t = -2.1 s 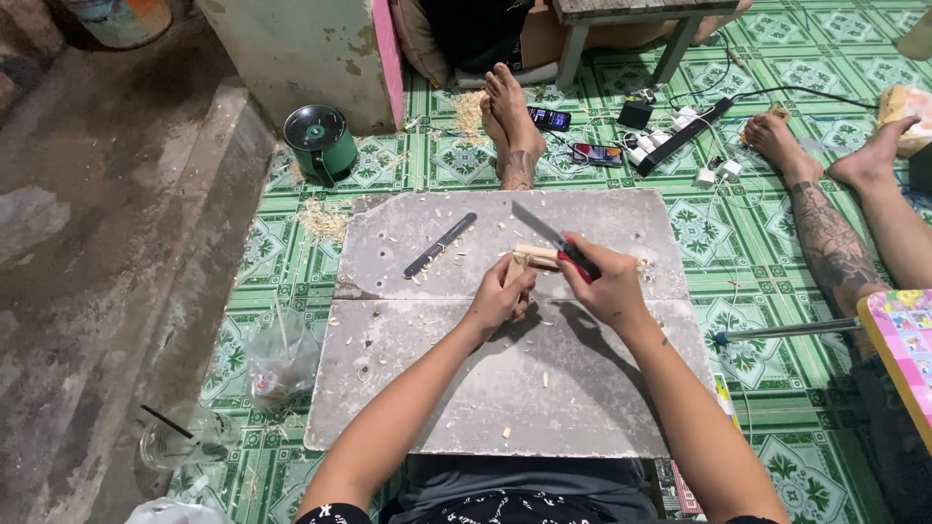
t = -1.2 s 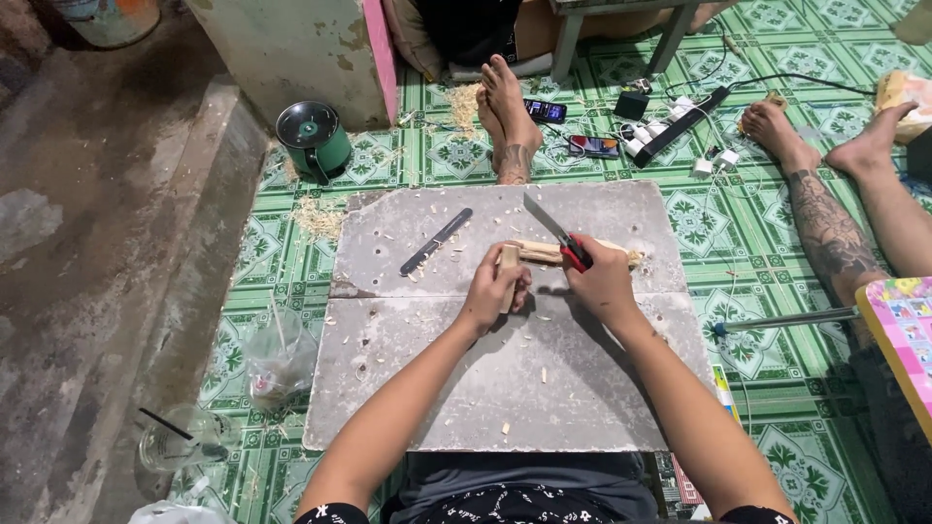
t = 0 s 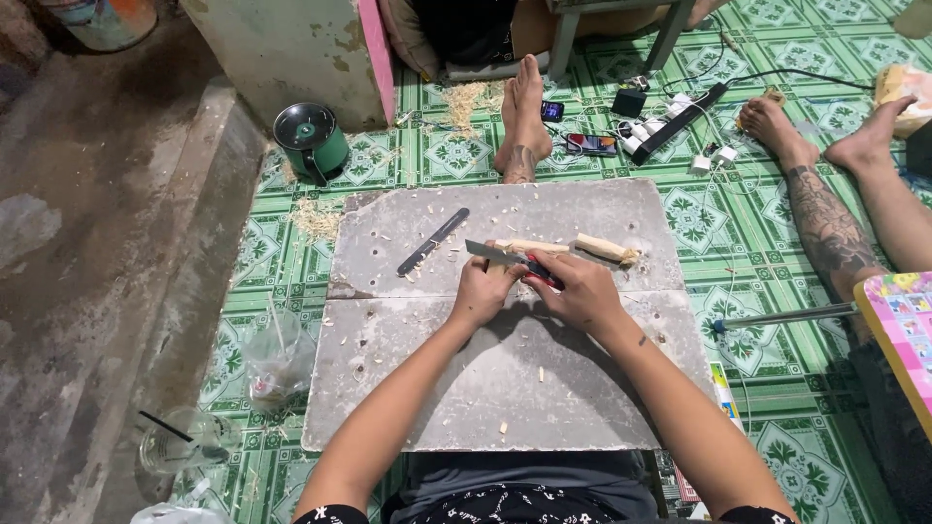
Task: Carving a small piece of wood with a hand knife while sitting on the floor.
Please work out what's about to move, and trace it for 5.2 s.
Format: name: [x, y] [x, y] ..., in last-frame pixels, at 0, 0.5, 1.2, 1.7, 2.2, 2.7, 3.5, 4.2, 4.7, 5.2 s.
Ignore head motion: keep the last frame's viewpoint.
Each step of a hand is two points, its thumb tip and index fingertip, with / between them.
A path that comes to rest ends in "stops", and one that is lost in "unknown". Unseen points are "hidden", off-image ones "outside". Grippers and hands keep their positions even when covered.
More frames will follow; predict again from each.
red-handled utility knife: [524, 262] [527, 262] [523, 263] [532, 251] [546, 235] [528, 258] [535, 258] [540, 248] [557, 244] [543, 254]
small pale wood block: [495, 265] [493, 263] [494, 265] [488, 258] [465, 247] [460, 249] [456, 247] [468, 252] [500, 254] [508, 252]
left hand: [530, 264]/[510, 257] [524, 266]/[510, 260] [530, 264]/[514, 263] [525, 255]/[508, 262] [489, 238]/[478, 236] [490, 244]/[473, 236] [478, 238]/[470, 231] [471, 231]/[470, 226] [497, 236]/[516, 228] [533, 270]/[519, 226]
right hand: [529, 281]/[529, 254] [529, 278]/[530, 251] [527, 282]/[524, 253] [528, 269]/[534, 243] [548, 256]/[549, 227] [530, 263]/[535, 286] [537, 269]/[525, 244] [549, 260]/[536, 235] [539, 271]/[559, 233] [539, 265]/[542, 233]

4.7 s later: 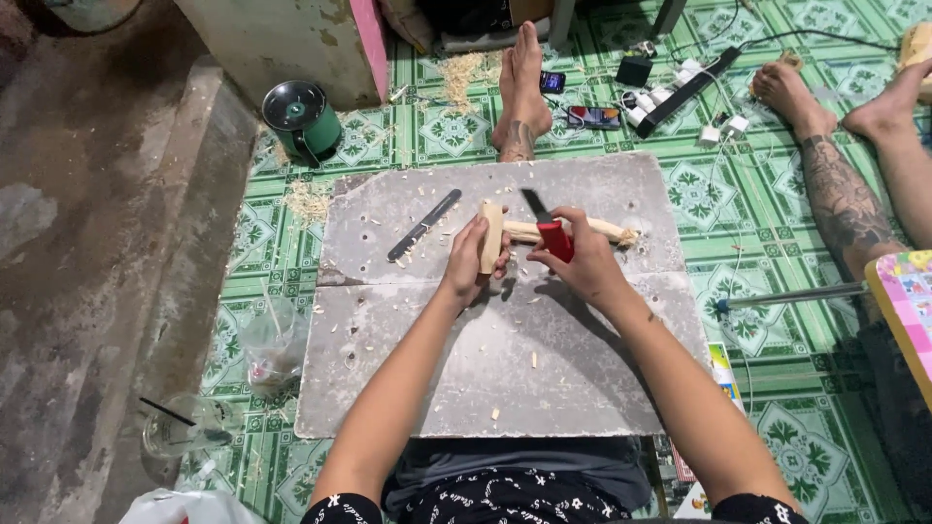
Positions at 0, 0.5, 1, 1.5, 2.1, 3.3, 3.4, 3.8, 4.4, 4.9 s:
red-handled utility knife: [548, 226] [533, 236] [528, 250] [529, 246] [526, 247] [528, 241] stops
left hand: [486, 219]/[506, 209] [523, 253]/[509, 208] [534, 261]/[523, 219] [531, 252]/[513, 220] [525, 255]/[518, 239] [528, 239]/[508, 240] [522, 236]/[497, 238] [524, 247]/[511, 233] [533, 242]/[513, 234] [530, 240]/[507, 239]
right hand: [530, 255]/[549, 215] [528, 249]/[532, 215] [525, 265]/[528, 234] [529, 260]/[532, 231] [526, 265]/[527, 236] [529, 259]/[534, 230] stops

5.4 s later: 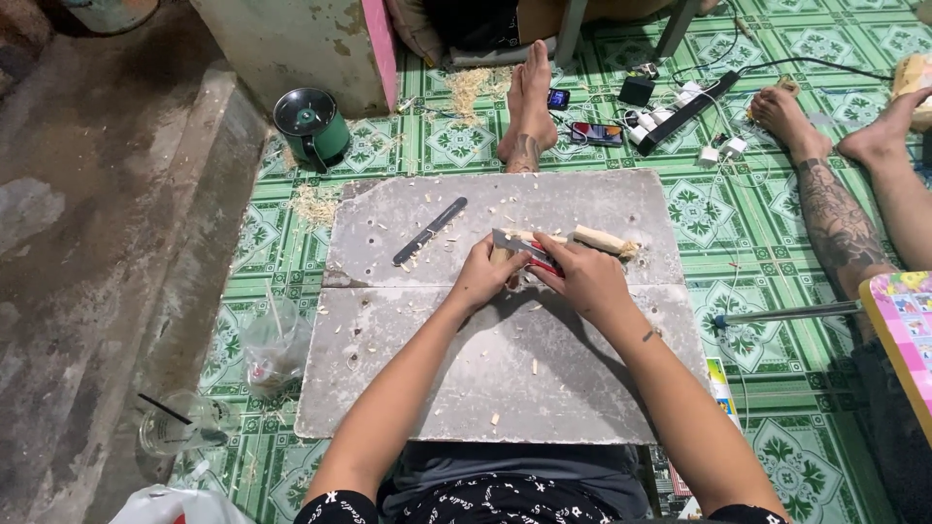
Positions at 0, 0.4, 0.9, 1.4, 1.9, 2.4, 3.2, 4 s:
small pale wood block: [502, 252] [501, 252] [503, 250] [488, 238] [501, 251] stops
left hand: [533, 252]/[514, 253] [533, 253]/[511, 255] [533, 248]/[514, 251] [514, 236]/[496, 240] [529, 263]/[521, 255] [536, 250]/[514, 252] [535, 254]/[518, 250] [517, 252]/[504, 241]

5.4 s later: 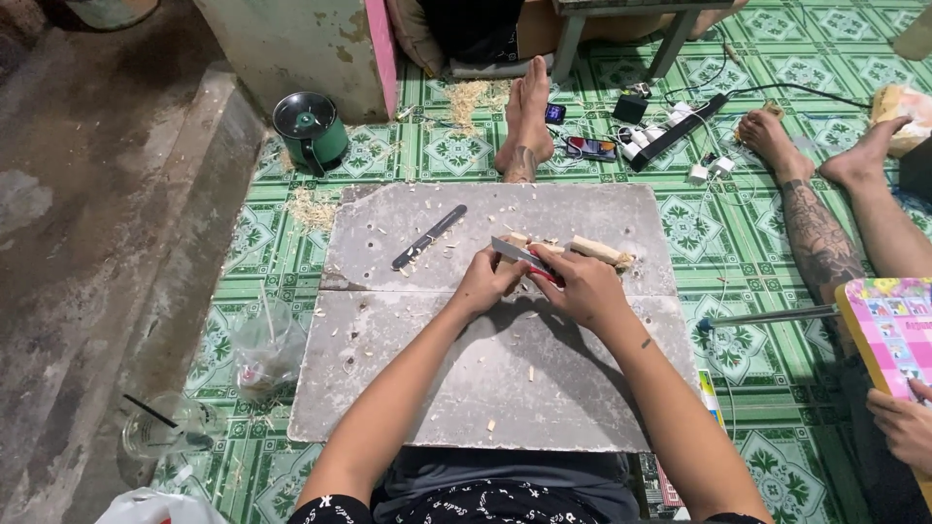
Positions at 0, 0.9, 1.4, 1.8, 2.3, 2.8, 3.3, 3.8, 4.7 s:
left hand: [529, 262]/[524, 251] [528, 257]/[522, 246] [538, 259]/[516, 267] [535, 257]/[509, 270] [521, 251]/[516, 264] [521, 273]/[523, 252] [533, 272]/[521, 266] stops

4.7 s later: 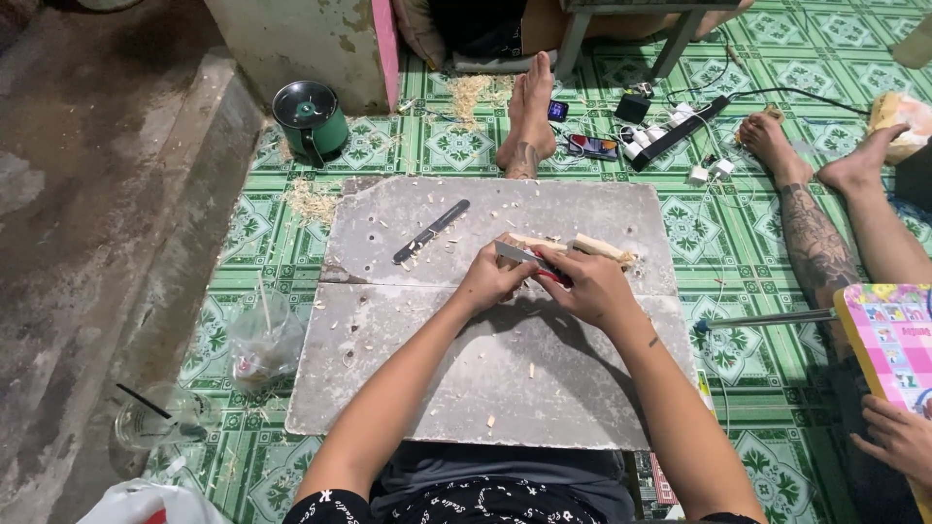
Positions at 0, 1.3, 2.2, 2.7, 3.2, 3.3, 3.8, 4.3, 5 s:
red-handled utility knife: [536, 261] [565, 238] [536, 258] [538, 259] [540, 256] [543, 248] [540, 257] stops
left hand: [539, 259]/[522, 258] [539, 262]/[514, 255] [540, 258]/[521, 254] [541, 264]/[526, 248] [542, 259]/[522, 250] [536, 252]/[515, 248] [540, 263]/[528, 231] [534, 253]/[521, 257] [533, 254]/[529, 246]
right hand: [538, 278]/[535, 251] [565, 254]/[568, 227] [538, 275]/[534, 247] [539, 278]/[533, 249] [541, 270]/[538, 243] [543, 265]/[540, 237] [540, 276]/[536, 245] stops

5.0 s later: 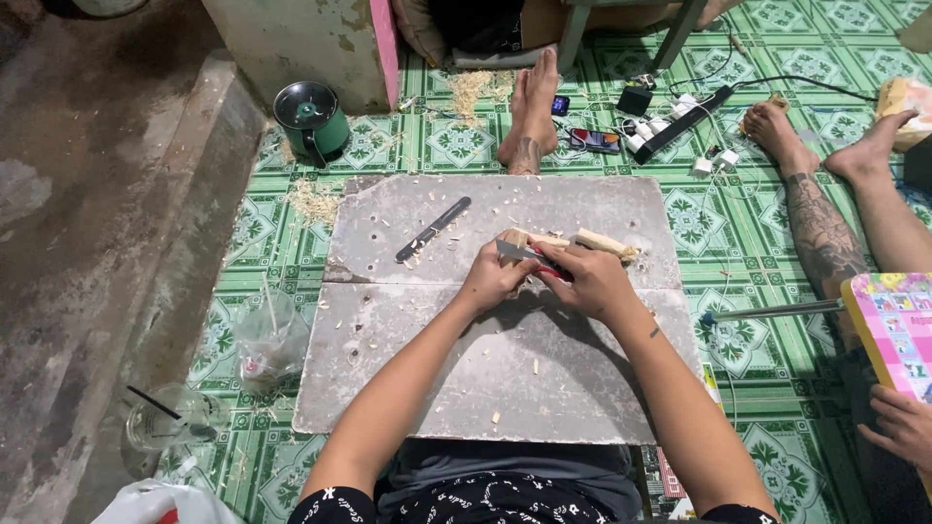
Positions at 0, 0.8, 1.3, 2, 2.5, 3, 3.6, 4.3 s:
red-handled utility knife: [536, 256] [537, 261] [537, 257] [535, 251] [543, 243] [536, 256] [538, 249] [553, 234]
left hand: [535, 250]/[530, 242] [541, 264]/[528, 249] [543, 258]/[531, 249] [540, 253]/[526, 257] [536, 247]/[520, 253] [544, 261]/[527, 252] [543, 251]/[524, 254] [502, 226]/[508, 232]
right hand: [539, 274]/[533, 246] [538, 276]/[532, 250] [541, 273]/[537, 247] [538, 269]/[537, 242] [544, 261]/[544, 231] [539, 270]/[534, 244] [543, 268]/[541, 240] [551, 254]/[552, 220]

